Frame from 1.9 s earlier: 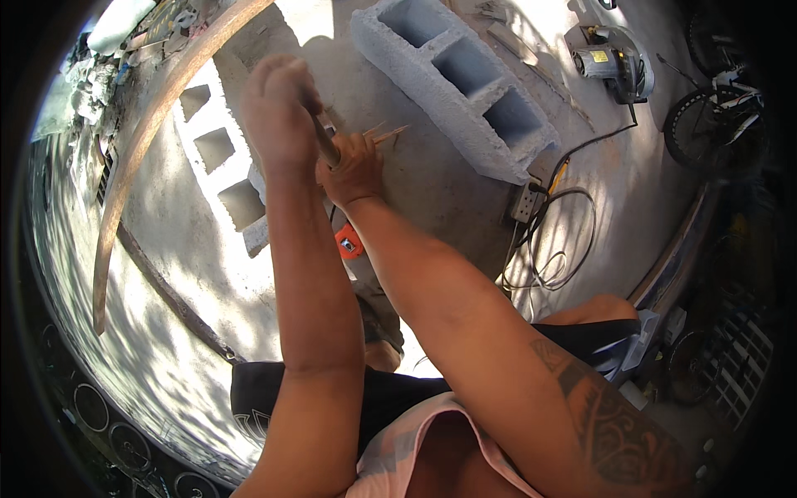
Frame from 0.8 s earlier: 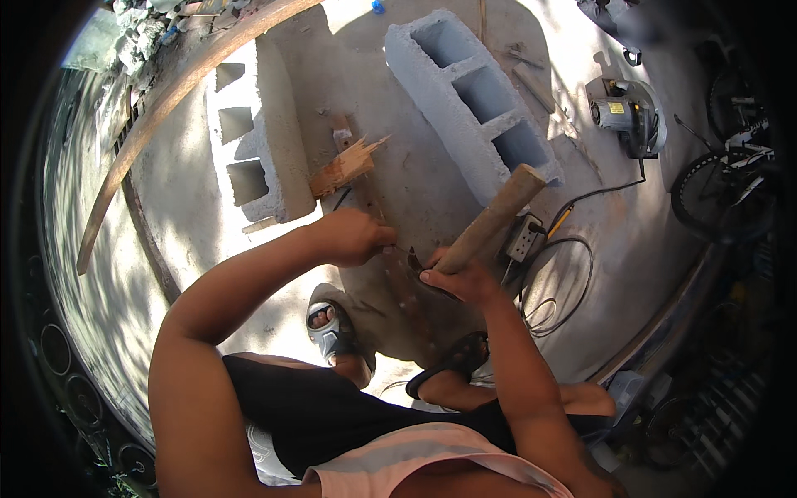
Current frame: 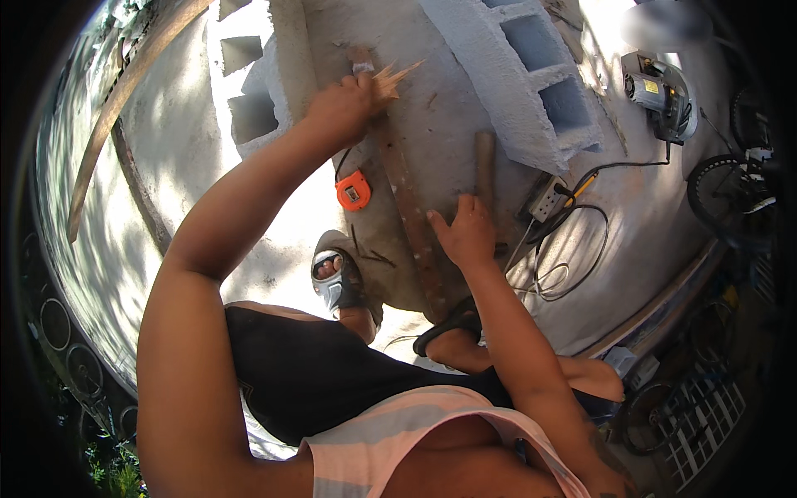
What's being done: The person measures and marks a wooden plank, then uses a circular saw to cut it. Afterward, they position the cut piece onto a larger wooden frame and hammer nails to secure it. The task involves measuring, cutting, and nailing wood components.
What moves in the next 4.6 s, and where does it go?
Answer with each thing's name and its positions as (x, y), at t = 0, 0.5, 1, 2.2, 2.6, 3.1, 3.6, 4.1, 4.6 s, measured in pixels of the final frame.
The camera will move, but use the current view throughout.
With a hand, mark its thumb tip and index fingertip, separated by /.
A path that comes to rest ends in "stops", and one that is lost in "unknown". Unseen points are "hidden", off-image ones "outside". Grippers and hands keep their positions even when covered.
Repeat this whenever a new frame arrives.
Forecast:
claw hammer with wooden handle: (486, 193) (486, 193) (486, 193) (484, 196) (458, 94) (426, 85) (410, 81) (410, 74) (407, 80)
splintered wood scrap: (377, 87) (389, 76) (390, 86) (413, 134) (428, 141) (437, 145) (447, 146) (443, 138) (444, 138)
short weathered wooden plank: (403, 193) (414, 193) (423, 189) stops
left hand: (357, 121)/(358, 93) (371, 90)/(377, 68) (369, 112)/(364, 89) (393, 163)/(382, 136) (408, 162)/(401, 132) (415, 164)/(403, 134) (418, 165)/(404, 137) (413, 149)/(402, 133) (404, 157)/(396, 139)
right hand: (434, 219)/(462, 203) (411, 221)/(430, 200) (419, 222)/(440, 200) (460, 207)/(473, 194) (430, 61)/(443, 52) (390, 51)/(406, 52) (377, 36)/(387, 40) (364, 19)/(379, 31) (369, 29)/(383, 31)

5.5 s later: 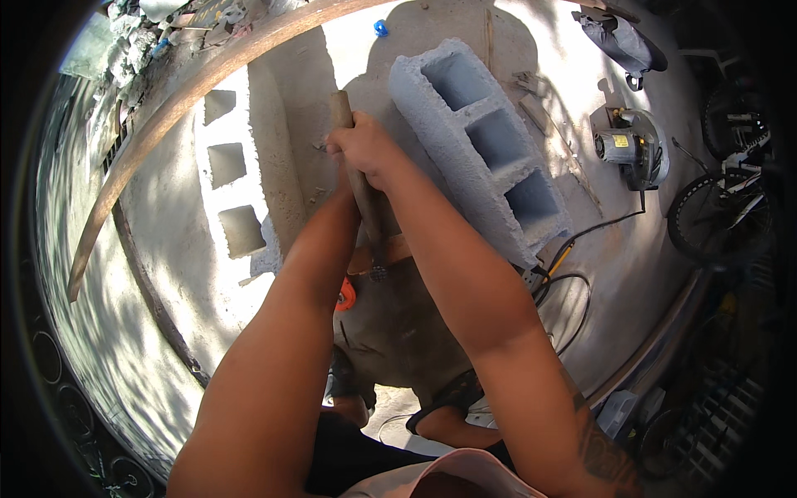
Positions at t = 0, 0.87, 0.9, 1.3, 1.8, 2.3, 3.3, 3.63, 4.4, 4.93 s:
claw hammer with wooden handle: (360, 189) (338, 133) (350, 132) (337, 125) (345, 127) (328, 123) (365, 231) (339, 211) (394, 230) (399, 261)
short weathered wooden plank: (389, 230) hidden hidden hidden (397, 222) (392, 234) (373, 293) (379, 293) (393, 295) (397, 298)
left hand: (384, 138)/(379, 132) (383, 152)/(384, 147) (389, 156)/(390, 151) (384, 148)/(388, 139) (390, 155)/(393, 144) (384, 149)/(385, 139) (370, 156)/(369, 152) (376, 148)/(371, 144) (377, 157)/(372, 150) (398, 171)/(393, 159)
right hand: (322, 125)/(332, 131) (334, 144)/(352, 132) (342, 144)/(362, 133) (335, 143)/(352, 131) (343, 142)/(353, 132) (329, 137)/(339, 127) (309, 112)/(317, 144) (308, 127)/(302, 149) (332, 142)/(327, 153) (348, 174)/(339, 185)

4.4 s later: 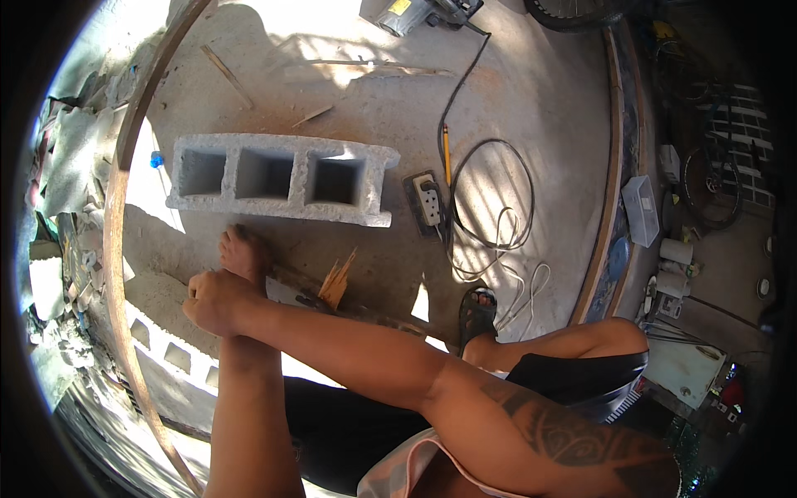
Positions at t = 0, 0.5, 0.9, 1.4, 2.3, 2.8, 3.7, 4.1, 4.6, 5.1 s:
claw hammer with wooden handle: (281, 294) (302, 311) (319, 328) (390, 317) (443, 288) (456, 285) (466, 280) (512, 267) (440, 304) (387, 319)
splintered wood scrap: (334, 286) (334, 286) (334, 286) (334, 286) (365, 299) (374, 351) (356, 362) (346, 367) stops
short weathered wooden plank: (346, 308) (352, 305) (351, 306) (301, 271) (363, 308) (363, 308) (355, 303) (302, 370) (211, 277) (246, 253)
left hand: (247, 231)/(240, 228) (268, 221)/(258, 216) (253, 224)/(243, 219) (260, 214)/(251, 214) (355, 341)/(351, 310) (365, 352)/(364, 339) (387, 318)/(389, 309) (336, 362)/(330, 352) (208, 372)/(178, 359) (242, 314)/(212, 297)
right hand: (192, 302)/(201, 302) (216, 311)/(224, 314) (253, 379)/(256, 375) (388, 336)/(388, 334) (501, 283)/(486, 265) (503, 275)/(491, 256) (507, 275)/(491, 259) (550, 263)/(533, 247) (478, 296)/(460, 278) (430, 328)/(417, 301)

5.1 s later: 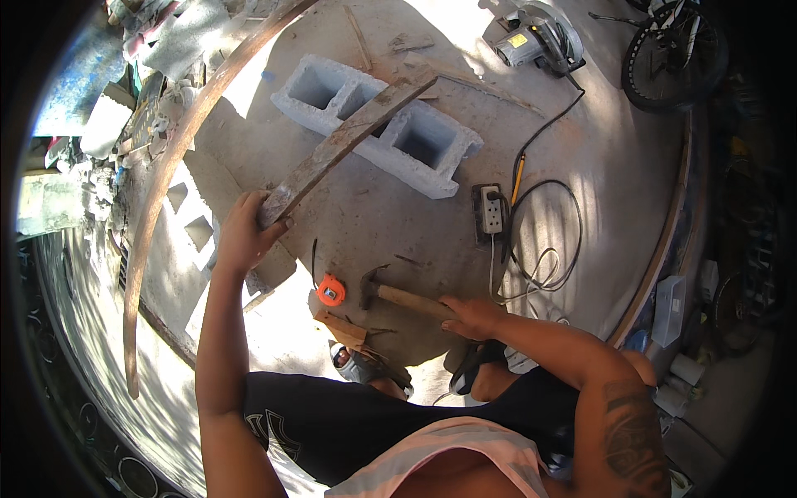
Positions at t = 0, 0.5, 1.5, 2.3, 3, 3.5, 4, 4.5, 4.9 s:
short weathered wooden plank: (326, 156) (337, 149) (318, 165) (297, 188) stops
orange tape measure: (331, 291) (331, 291) (331, 291) (347, 269) (285, 339) (204, 325) (213, 313) (219, 314) (219, 316)
yellow pencil: (518, 181) (518, 181) hidden (448, 118) (387, 179) (441, 43) (448, 45) (344, 87) (291, 133)
left hand: (285, 220)/(266, 193) (296, 210)/(275, 190) (294, 213)/(252, 180) (376, 289)/(330, 242) (297, 325)/(293, 290) (212, 289)/(211, 296) (219, 280)/(216, 288) (220, 286)/(216, 291) (222, 286)/(217, 289)
right hand: (444, 328)/(442, 300) (420, 270)/(421, 260) (520, 184)/(518, 174) (479, 153)/(458, 153) (396, 185)/(395, 196) (425, 61)/(432, 63) (432, 59)/(442, 64) (324, 67)/(322, 93) (269, 153)/(277, 157)

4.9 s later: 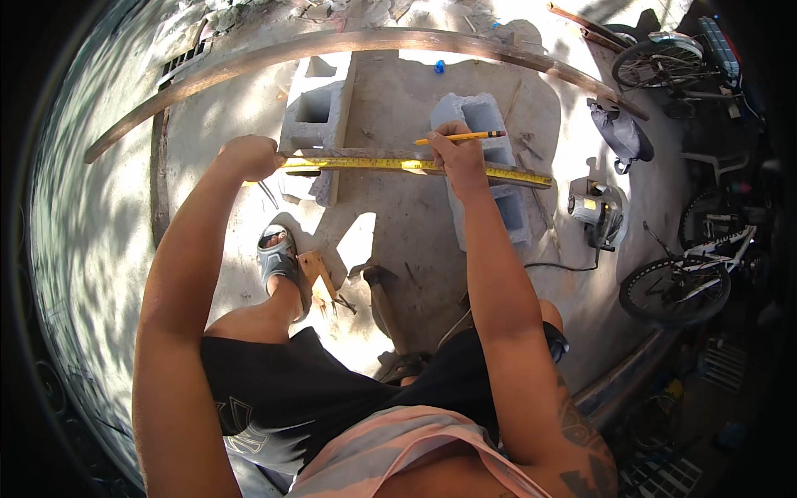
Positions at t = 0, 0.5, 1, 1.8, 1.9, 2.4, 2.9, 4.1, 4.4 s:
orange tape measure: (252, 179) (246, 178) (247, 176) (245, 178) (244, 178) (243, 179) (243, 179) (299, 259) (316, 276)
yellow pencil: (460, 137) (452, 142) (458, 146) (451, 150) (450, 150) (445, 152) (446, 154) (501, 243) (462, 258)
right hand: (433, 130)/(431, 136) (425, 141)/(432, 143) (428, 147)/(433, 150) (422, 153)/(426, 155) (423, 154)/(426, 156) (424, 153)/(425, 154) (424, 154)/(427, 156) (487, 227)/(488, 220) (452, 254)/(451, 251)

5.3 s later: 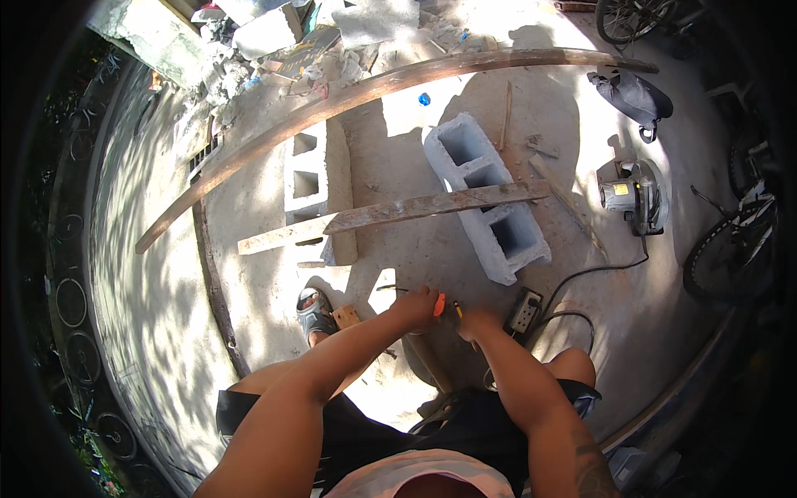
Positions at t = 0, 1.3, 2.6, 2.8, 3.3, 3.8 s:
short weathered wooden plank: (396, 210) (396, 210) (392, 187) (392, 162) (433, 161) (437, 158)
yellow pencil: (460, 311) hidden (393, 263) stops
gray three-hole cinder block: (486, 194) (486, 194) (474, 189) (450, 170) (427, 170) (426, 169)
left hand: (437, 319)/(432, 298) (343, 369)/(346, 323) (380, 206)/(372, 184) (389, 179)/(378, 160) (425, 172)/(415, 152) (435, 170)/(423, 152)
right hand: (469, 329)/(469, 328) (438, 327)/(439, 322) (468, 238)/(482, 232) (431, 212)/(445, 210) (406, 219)/(418, 215) (406, 217)/(414, 211)

